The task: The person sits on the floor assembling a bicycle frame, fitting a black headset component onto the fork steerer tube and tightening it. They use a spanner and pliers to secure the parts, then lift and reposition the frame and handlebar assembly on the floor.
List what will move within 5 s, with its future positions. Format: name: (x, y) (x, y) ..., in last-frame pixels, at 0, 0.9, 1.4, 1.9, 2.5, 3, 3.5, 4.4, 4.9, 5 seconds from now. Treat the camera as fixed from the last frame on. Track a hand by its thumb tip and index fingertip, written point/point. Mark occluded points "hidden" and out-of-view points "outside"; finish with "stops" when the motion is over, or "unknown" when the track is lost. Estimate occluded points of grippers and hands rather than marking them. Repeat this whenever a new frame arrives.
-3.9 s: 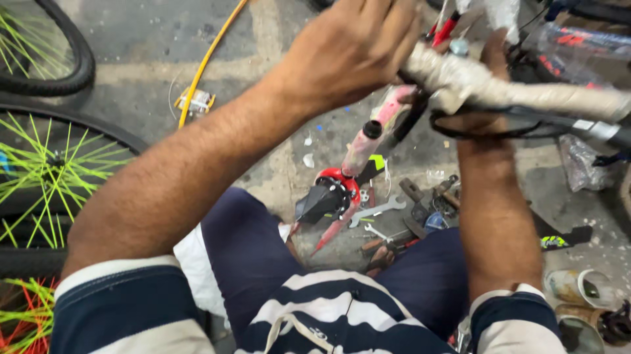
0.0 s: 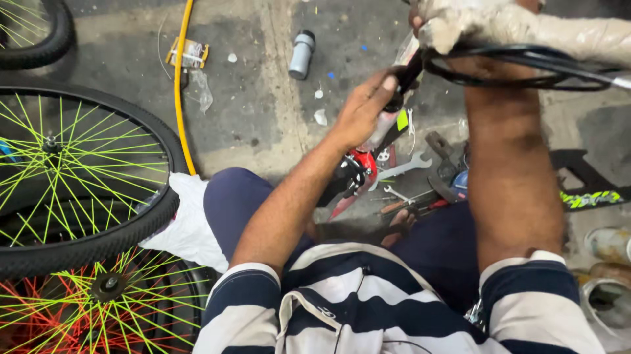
wrapped handlebar assembly with black grips: (463, 22) (450, 10) outside outside (403, 58) (410, 53) (398, 59) outside outside outside
red bicycle frame with fork: (380, 130) (378, 123) (380, 132) (378, 140) (370, 150) (372, 141) (373, 139) (339, 78) (321, 71) (322, 71)
left hand: (391, 80)/(407, 68) (391, 74)/(409, 75) (418, 84)/(410, 66) (416, 79)/(403, 75) (403, 89)/(397, 77) (397, 96)/(402, 72) (408, 96)/(407, 74) (354, 23)/(352, 14) (345, 15)/(347, 4) (347, 24)/(347, 4)
right hand: outside outside outside outside outside/(399, 32) outside (432, 12)/(416, 5) outside/(547, 88) (613, 75)/(522, 71) (594, 101)/(511, 90)

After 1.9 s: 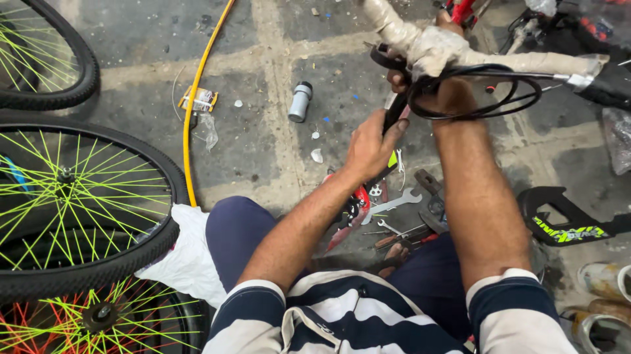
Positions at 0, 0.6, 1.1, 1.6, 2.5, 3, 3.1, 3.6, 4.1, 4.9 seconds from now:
wrapped handlebar assembly with black grips: (434, 49) (390, 106) (395, 103) (385, 108) (340, 32) (323, 6) (320, 11) (333, 58) (335, 53) (334, 49)
red bicycle frame with fork: (371, 177) (365, 186) (367, 177) (370, 174) (337, 122) (320, 115) (321, 115) (335, 123) stops
left hand: (402, 124)/(391, 121) (391, 132)/(386, 123) (387, 138)/(390, 118) (396, 139)/(395, 119) (348, 78)/(347, 71) (341, 72)/(342, 63) (342, 78)/(342, 63) (349, 92)/(347, 81) (350, 95)/(346, 93) (355, 90)/(347, 90)
right hand: (451, 10)/(411, 37) (411, 61)/(386, 86) (434, 55)/(410, 52) (411, 72)/(398, 66) (583, 142)/(508, 132) (553, 122)/(485, 118) (541, 142)/(477, 133) (403, 27)/(393, 20) (360, 36)/(357, 26) (362, 31)/(366, 24)

